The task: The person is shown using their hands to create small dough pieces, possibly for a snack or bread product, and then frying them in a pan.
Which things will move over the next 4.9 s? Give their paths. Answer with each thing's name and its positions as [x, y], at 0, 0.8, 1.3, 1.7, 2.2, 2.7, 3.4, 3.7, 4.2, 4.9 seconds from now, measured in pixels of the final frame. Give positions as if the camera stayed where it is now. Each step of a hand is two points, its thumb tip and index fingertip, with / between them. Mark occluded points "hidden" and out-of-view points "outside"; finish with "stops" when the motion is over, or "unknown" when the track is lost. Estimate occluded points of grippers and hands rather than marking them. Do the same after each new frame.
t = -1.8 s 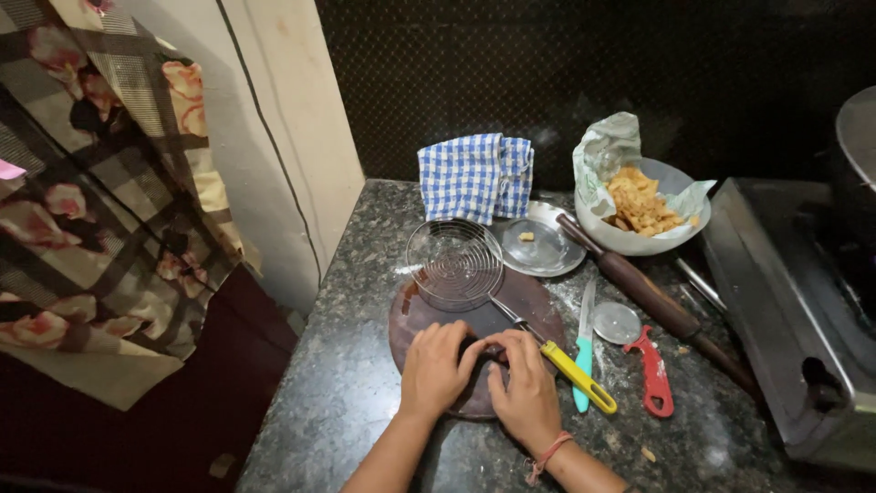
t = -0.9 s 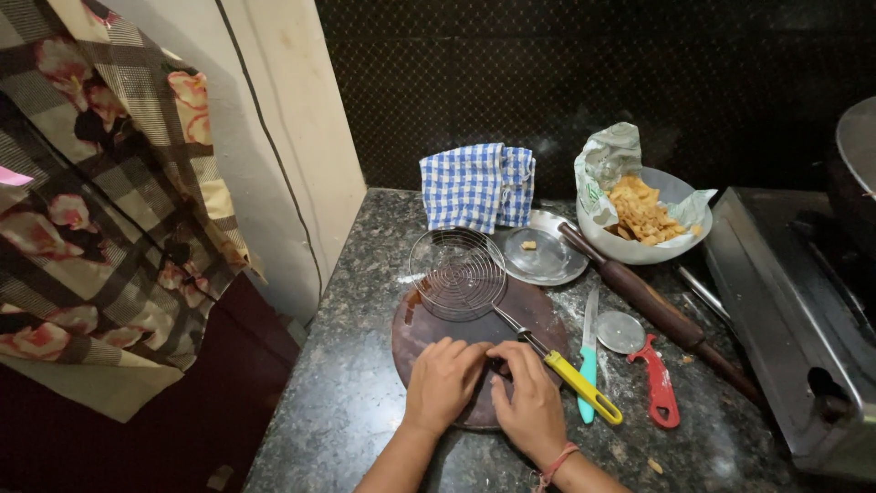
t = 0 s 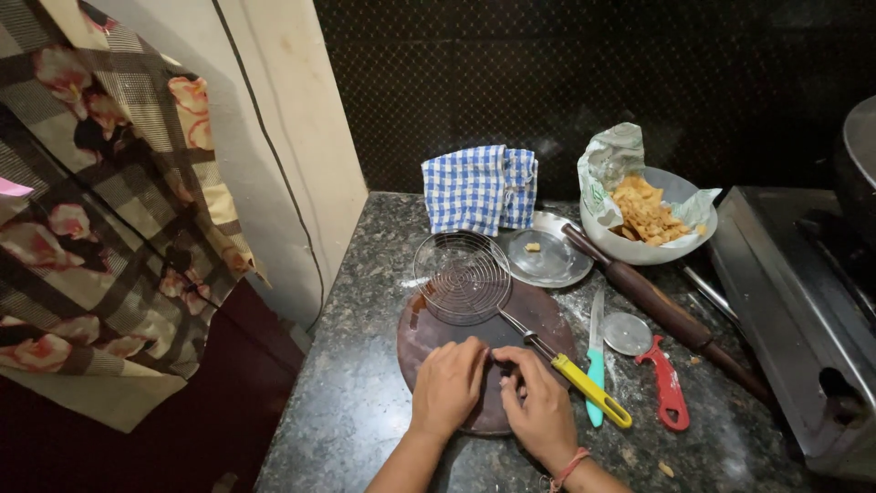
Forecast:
left hand: [485, 355]/[479, 355] [481, 361]/[486, 351] [482, 360]/[483, 355] [485, 357]/[481, 355] [490, 357]/[482, 357] [503, 370]/[497, 365] [512, 353]/[505, 351] [503, 357]/[500, 357] [508, 359]/[499, 364] [511, 361]/[500, 364]

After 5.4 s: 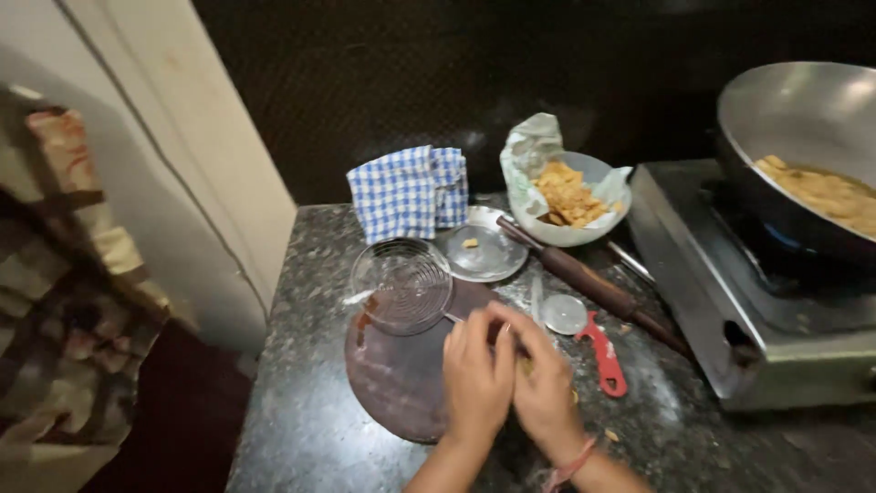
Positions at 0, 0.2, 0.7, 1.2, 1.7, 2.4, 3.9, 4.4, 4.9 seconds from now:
left hand: [507, 329]/[499, 323] [646, 195]/[622, 181] [720, 7]/[706, 11] [743, 7]/[706, 9] [769, 8]/[723, 16] outside/[793, 3] outside outside outside
right hand: [506, 345]/[499, 311] [642, 224]/[646, 172] outside outside outside outside outside outside outside

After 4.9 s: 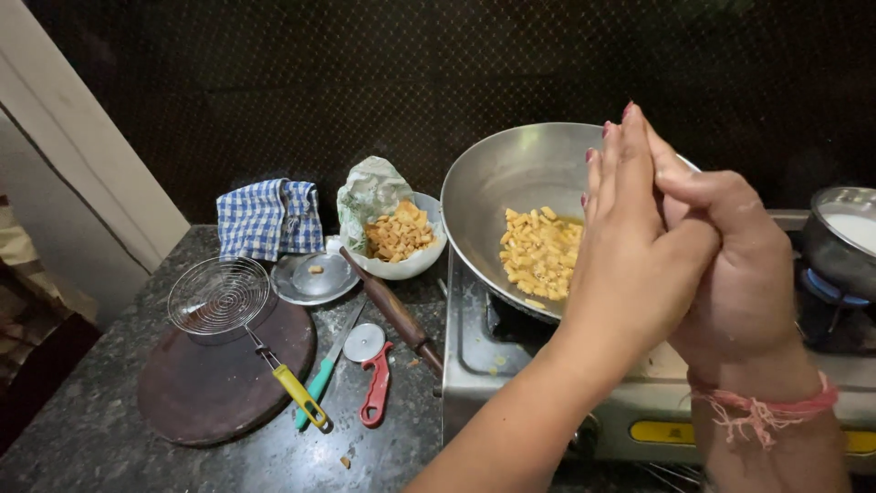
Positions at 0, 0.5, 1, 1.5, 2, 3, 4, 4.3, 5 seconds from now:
left hand: [696, 218]/[624, 121] [681, 221]/[620, 108] [678, 219]/[620, 111] [671, 222]/[619, 111] [668, 220]/[618, 114] [672, 222]/[609, 118] [647, 171]/[611, 138] [633, 168]/[601, 138] [667, 168]/[629, 106]
right hand: [685, 160]/[621, 114] [659, 177]/[614, 116] [656, 182]/[628, 134] [646, 180]/[623, 126] [646, 183]/[619, 131] [648, 184]/[615, 138] [700, 150]/[610, 143] [690, 148]/[619, 148] [699, 164]/[594, 112]

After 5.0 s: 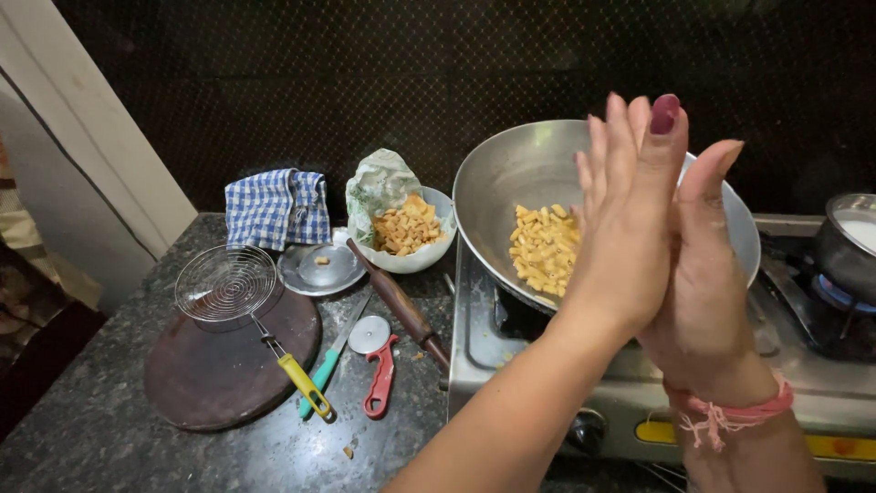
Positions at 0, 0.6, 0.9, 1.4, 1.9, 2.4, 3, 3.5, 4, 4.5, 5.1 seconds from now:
left hand: [693, 165]/[654, 102] [675, 220]/[624, 109] [677, 224]/[639, 115] [681, 222]/[668, 182] [684, 214]/[669, 194] [677, 223]/[667, 210] [683, 220]/[666, 207] [684, 221]/[668, 205] [686, 220]/[662, 196] [684, 224]/[655, 195] [692, 225]/[626, 152]
right hand: [737, 159]/[619, 106] [654, 190]/[632, 109] [652, 199]/[618, 124] [670, 203]/[603, 170] [660, 194]/[601, 185] [661, 195]/[601, 186] [665, 197]/[605, 183] [666, 196]/[601, 184] [667, 196]/[602, 188] [681, 197]/[606, 188] [678, 201]/[612, 179]

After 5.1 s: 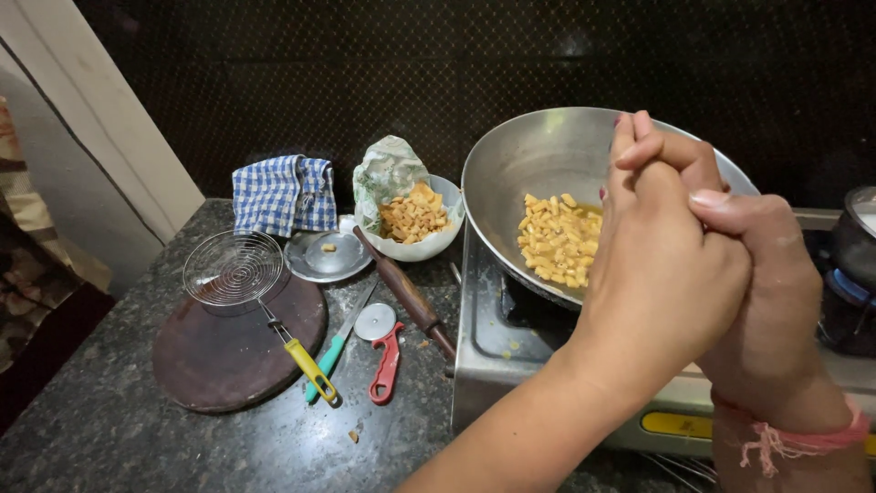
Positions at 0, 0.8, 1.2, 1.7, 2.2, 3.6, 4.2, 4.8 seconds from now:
left hand: [718, 217]/[648, 139] [715, 215]/[668, 142] [701, 220]/[644, 103] [698, 218]/[645, 121] [706, 202]/[657, 100] [699, 216]/[665, 98] [694, 195]/[640, 113] [688, 208]/[641, 115]
right hand: [706, 191]/[634, 167] [708, 191]/[627, 152] [704, 188]/[632, 154] [711, 182]/[657, 113] [712, 194]/[650, 123] [701, 190]/[635, 138] [699, 198]/[652, 132] [704, 200]/[650, 132]

